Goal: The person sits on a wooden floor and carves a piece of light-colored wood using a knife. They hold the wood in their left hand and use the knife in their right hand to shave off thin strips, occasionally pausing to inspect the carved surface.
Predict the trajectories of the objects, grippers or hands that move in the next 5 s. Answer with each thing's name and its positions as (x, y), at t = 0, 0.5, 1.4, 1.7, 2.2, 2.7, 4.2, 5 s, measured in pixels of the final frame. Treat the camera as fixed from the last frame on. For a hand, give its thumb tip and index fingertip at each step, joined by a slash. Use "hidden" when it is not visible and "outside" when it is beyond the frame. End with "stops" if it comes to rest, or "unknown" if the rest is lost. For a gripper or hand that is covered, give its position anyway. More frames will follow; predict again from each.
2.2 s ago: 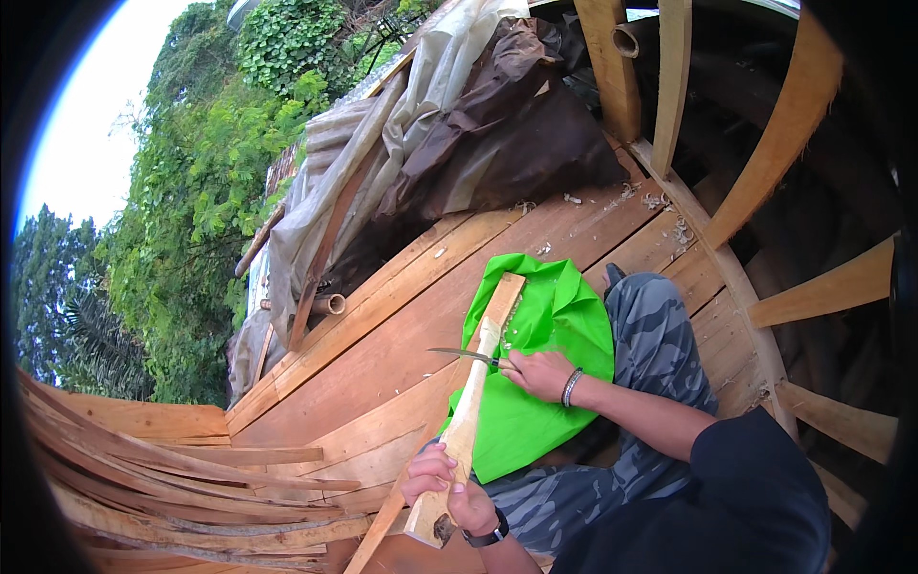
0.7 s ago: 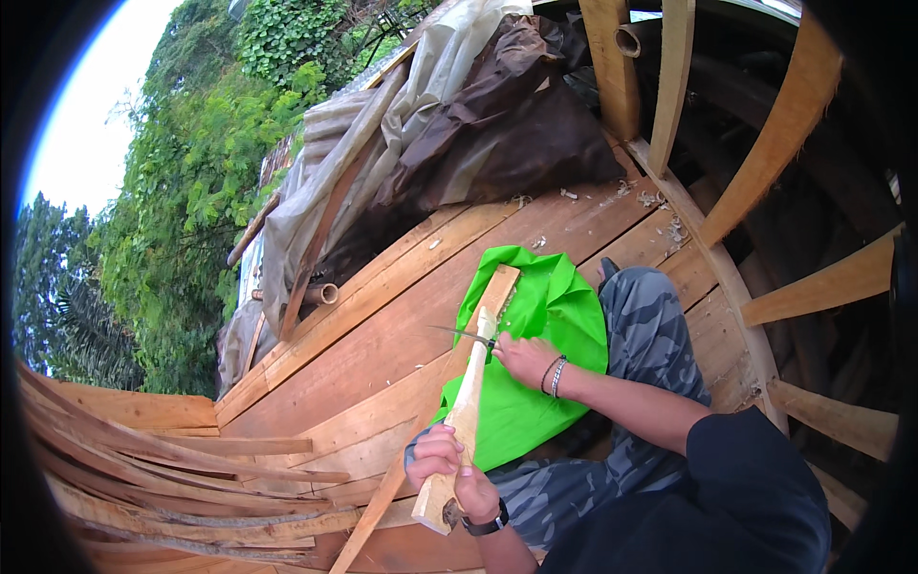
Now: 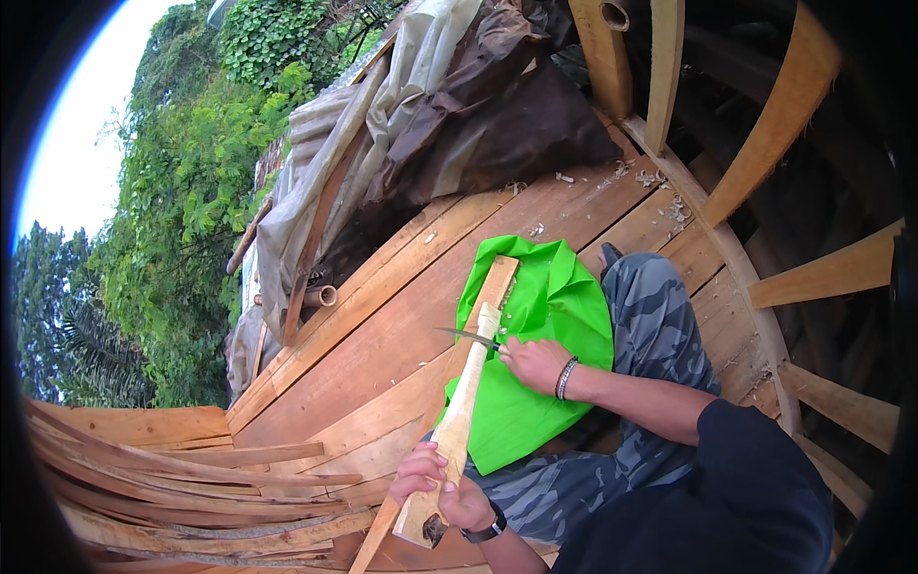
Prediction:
light-colored carved wood piece: (455, 425) (472, 421) (434, 420) (437, 418) (430, 418) (432, 415) (434, 404) (429, 411)
knife with wooden handle: (486, 342) (505, 330) (460, 363) (453, 371) (462, 350) (478, 337) (491, 328) (485, 336)
left hand: (455, 482)/(429, 480) (467, 484)/(439, 485) (428, 486)/(404, 481) (428, 485)/(405, 480) (418, 484)/(395, 478) (423, 483)/(400, 476) (413, 478)/(393, 473) (426, 462)/(402, 456)
right hand: (507, 358)/(519, 348) (511, 354)/(521, 345) (488, 372)/(499, 362) (487, 368)/(501, 359) (488, 365)/(501, 356) (491, 359)/(505, 354) (501, 361)/(514, 353) (504, 359)/(518, 351)

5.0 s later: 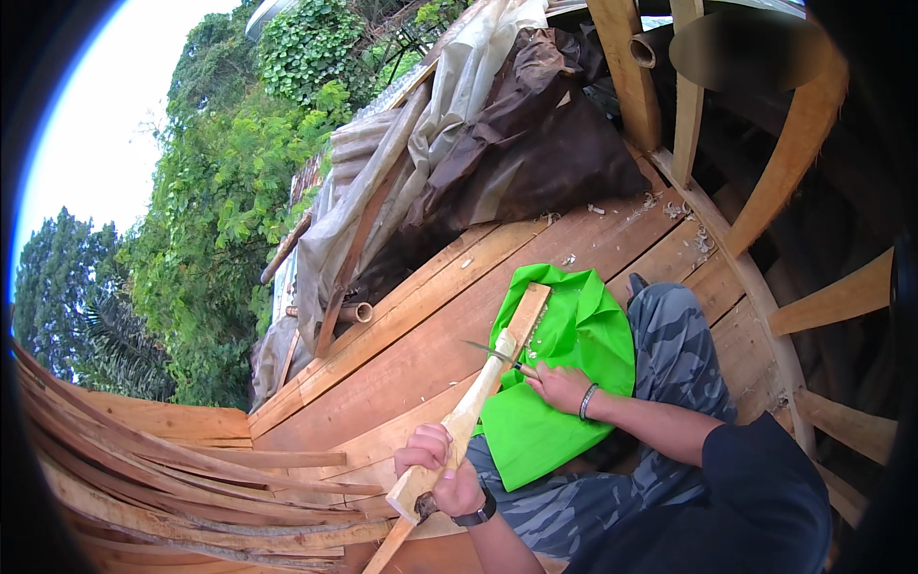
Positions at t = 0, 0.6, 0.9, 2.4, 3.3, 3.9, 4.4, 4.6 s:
knife with wooden handle: (511, 362) (522, 354) (523, 354) (497, 381) (524, 356) (531, 352) (505, 364) (491, 380)

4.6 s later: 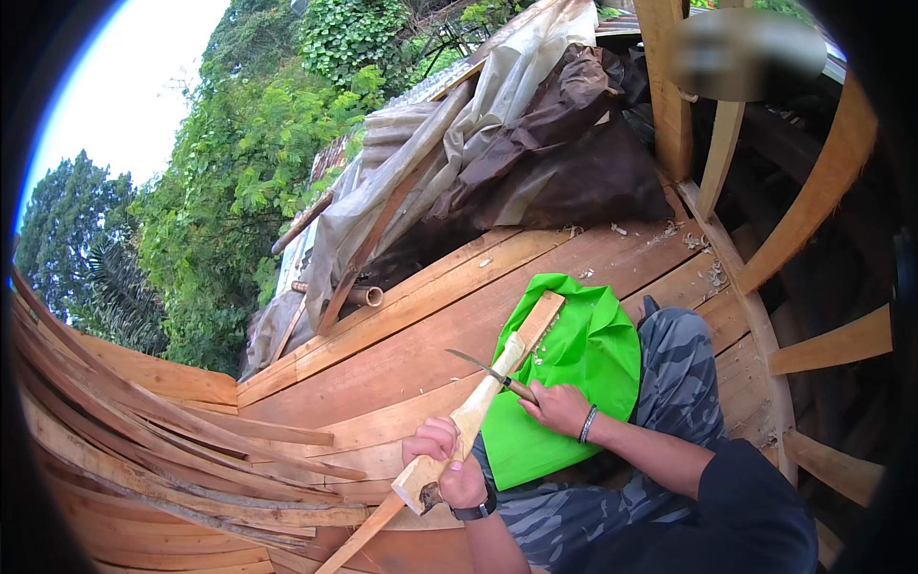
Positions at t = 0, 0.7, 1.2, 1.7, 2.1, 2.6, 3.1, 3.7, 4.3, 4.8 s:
light-colored carved wood piece: (465, 420) (481, 413) (472, 418) (476, 421) (480, 417) (476, 417) (480, 418) (484, 408) (492, 400) (469, 418)
knife with wooden handle: (499, 377) (536, 355) (513, 369) (512, 368) (518, 361) (515, 362) (499, 374) (516, 361) (548, 347) (501, 368)
right hand: (530, 395)/(544, 388) (541, 387)/(556, 386) (544, 396)/(555, 390) (534, 389)/(542, 381) (543, 382)/(553, 377) (532, 388)/(543, 380) (531, 391)/(544, 383) (529, 393)/(544, 387) (549, 378)/(562, 371) (530, 392)/(543, 383)

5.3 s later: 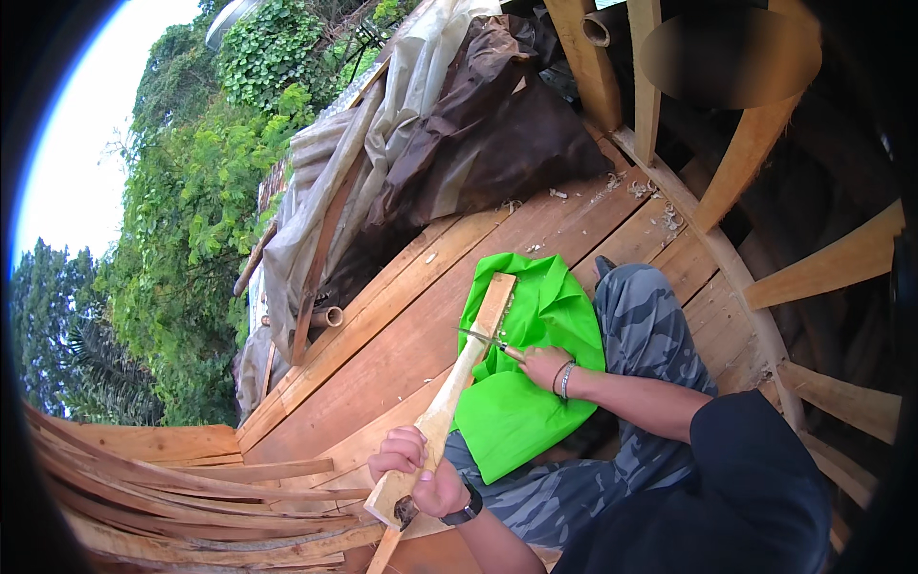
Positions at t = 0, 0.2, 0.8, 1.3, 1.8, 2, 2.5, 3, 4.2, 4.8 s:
light-colored carved wood piece: (435, 423) (431, 426) (432, 425) (428, 427) (427, 427) (418, 434) (421, 433) (427, 428) stops
knife with wooden handle: (499, 344) (494, 348) (492, 343) (493, 345) (487, 350) (462, 378) (471, 368) (491, 353) stops
left hand: (425, 475)/(405, 470) (426, 474)/(405, 470) (430, 472)/(407, 466) (421, 475)/(401, 470) (414, 478)/(394, 473) (406, 485)/(387, 479) (408, 483)/(389, 479) stops
right hand: (512, 376)/(519, 364) (513, 369)/(518, 359) (498, 353)/(512, 358) (499, 363)/(513, 358) (498, 370)/(508, 362) (484, 389)/(493, 381) (488, 386)/(498, 377) (499, 369)/(511, 362) stops

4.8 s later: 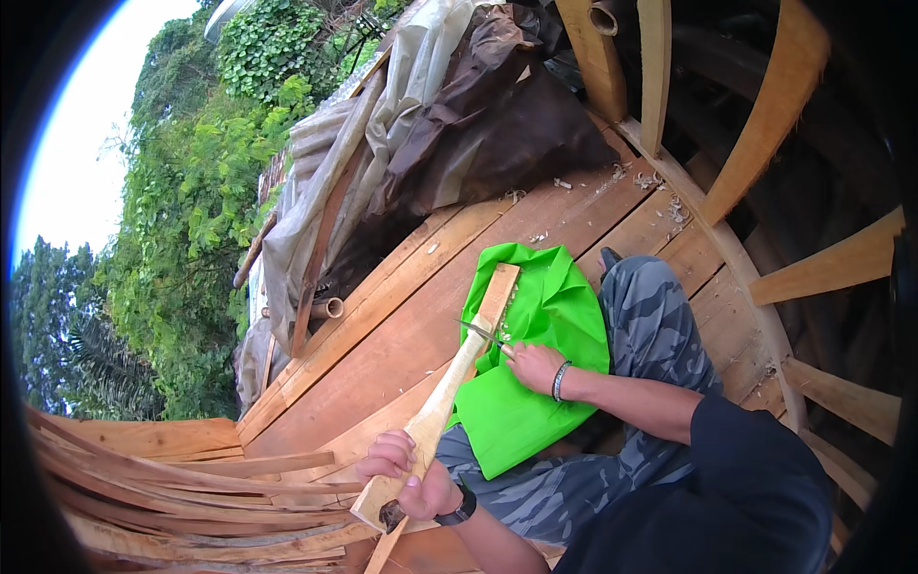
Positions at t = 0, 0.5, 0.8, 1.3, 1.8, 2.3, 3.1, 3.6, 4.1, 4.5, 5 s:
knife with wooden handle: (496, 342) (501, 337) (498, 340) (504, 336) (464, 367) (469, 361) (509, 332) (457, 379) (517, 331) (501, 334) (465, 360)
right hand: (508, 363)/(520, 353) (511, 365)/(522, 356) (507, 366)/(519, 356) (509, 367)/(508, 354) (501, 374)/(507, 362) (497, 378)/(500, 365) (511, 368)/(520, 356) (496, 386)/(506, 378) (517, 359)/(519, 353) (510, 365)/(517, 355) (507, 371)/(509, 360)

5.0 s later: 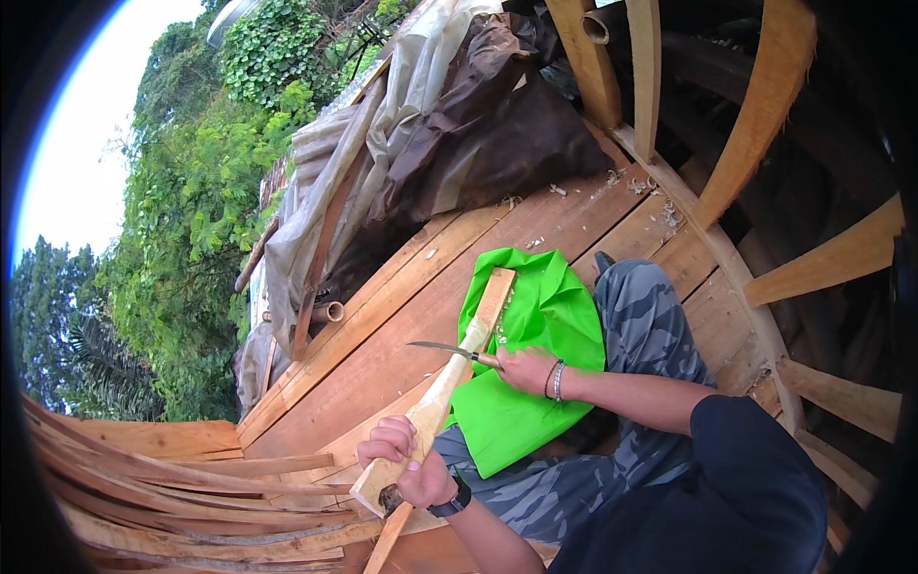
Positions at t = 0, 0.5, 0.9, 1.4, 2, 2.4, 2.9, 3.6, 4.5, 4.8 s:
knife with wooden handle: (468, 354) (455, 366) (501, 330) (498, 341) stops
right hand: (508, 367)/(511, 357) (500, 366)/(505, 358) (516, 356)/(523, 350) (536, 380)/(535, 359) (623, 523)/(603, 507) (631, 512)/(627, 501) (629, 512)/(638, 502) (591, 480)/(603, 467) (625, 541)/(611, 534) (622, 569)/(601, 570)

